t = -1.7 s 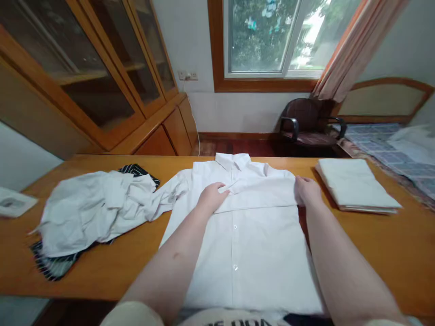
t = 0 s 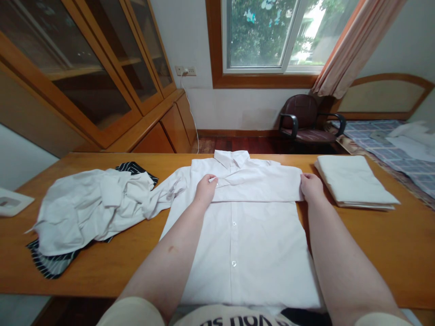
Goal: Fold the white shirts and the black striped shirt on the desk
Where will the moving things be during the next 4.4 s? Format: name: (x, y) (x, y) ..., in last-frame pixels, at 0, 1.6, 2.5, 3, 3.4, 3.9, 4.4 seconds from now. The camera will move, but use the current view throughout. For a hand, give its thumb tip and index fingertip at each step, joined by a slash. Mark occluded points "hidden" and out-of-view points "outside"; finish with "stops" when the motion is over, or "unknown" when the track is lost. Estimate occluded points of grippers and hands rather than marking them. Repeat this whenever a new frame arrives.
left hand: (216, 179)/(216, 179) (208, 179)/(209, 179) (205, 177)/(206, 177) (201, 179)/(199, 182) (195, 179)/(192, 180) (195, 180)/(193, 180) (194, 180)/(190, 187)
right hand: (300, 175)/(298, 176) (300, 170)/(293, 176) (284, 178)/(284, 181) (286, 177)/(287, 183) (287, 179)/(287, 182) (286, 177)/(288, 181) (283, 181)/(285, 184)

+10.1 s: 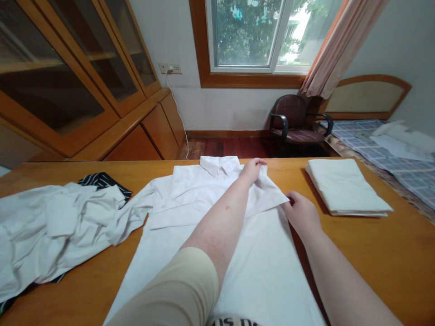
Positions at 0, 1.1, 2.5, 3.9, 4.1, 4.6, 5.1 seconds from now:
left hand: (260, 164)/(266, 163) (265, 164)/(272, 155) (227, 233)/(225, 207) (168, 207)/(173, 206) (173, 214)/(177, 214) (163, 230)/(166, 235) (171, 243)/(173, 245)
right hand: (283, 200)/(283, 201) (284, 197)/(288, 194) (266, 217)/(266, 190) (281, 194)/(282, 195) (277, 195)/(280, 195) (279, 196)/(279, 197) (280, 199)/(277, 194)

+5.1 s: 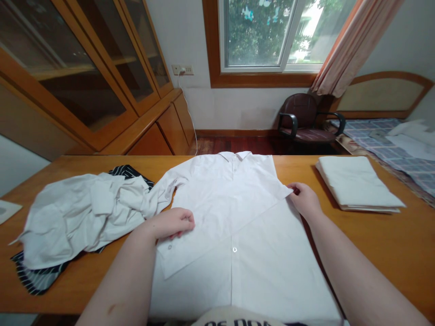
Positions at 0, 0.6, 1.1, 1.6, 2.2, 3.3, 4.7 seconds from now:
left hand: (192, 226)/(193, 229) (200, 207)/(196, 212) (198, 208)/(193, 214) (196, 211)/(192, 214) (193, 216)/(192, 214) (194, 215)/(193, 214) (182, 226)/(177, 223)
right hand: (290, 193)/(287, 189) (292, 192)/(291, 193) (285, 195)/(281, 192) (286, 190)/(286, 190) (283, 193)/(277, 186) (260, 166)/(267, 157) unknown

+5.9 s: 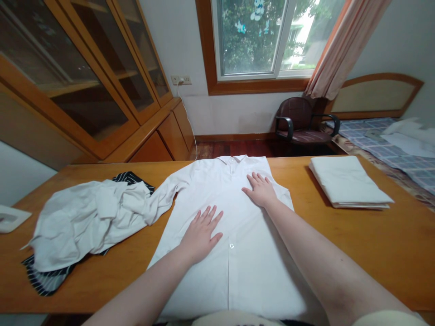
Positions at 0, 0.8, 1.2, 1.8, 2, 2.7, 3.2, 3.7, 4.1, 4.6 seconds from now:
left hand: (220, 234)/(223, 213) (190, 186)/(189, 181) (188, 194)/(178, 196) (215, 200)/(212, 184) (224, 211)/(229, 194) (208, 197)/(211, 191) (211, 199)/(215, 195) (209, 207)/(212, 191) (215, 210)/(215, 192) (217, 211)/(215, 191)

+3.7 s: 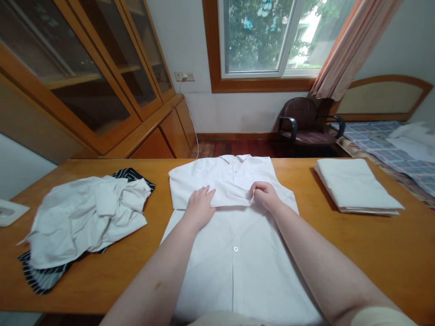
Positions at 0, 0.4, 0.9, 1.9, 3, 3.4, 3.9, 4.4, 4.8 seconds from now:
left hand: (210, 207)/(214, 190) (216, 211)/(217, 192) (219, 211)/(217, 191) (216, 212)/(212, 189) (177, 191)/(180, 189) (178, 191)/(182, 187) (177, 191)/(182, 188) (178, 191)/(182, 189) (183, 190)/(184, 188)
right hand: (253, 192)/(251, 196) (243, 193)/(241, 187) (245, 194)/(247, 195) (261, 210)/(268, 216) (273, 211)/(276, 215) (268, 208)/(273, 213) (268, 220)/(276, 226) (270, 222)/(279, 223) (272, 224)/(277, 224)

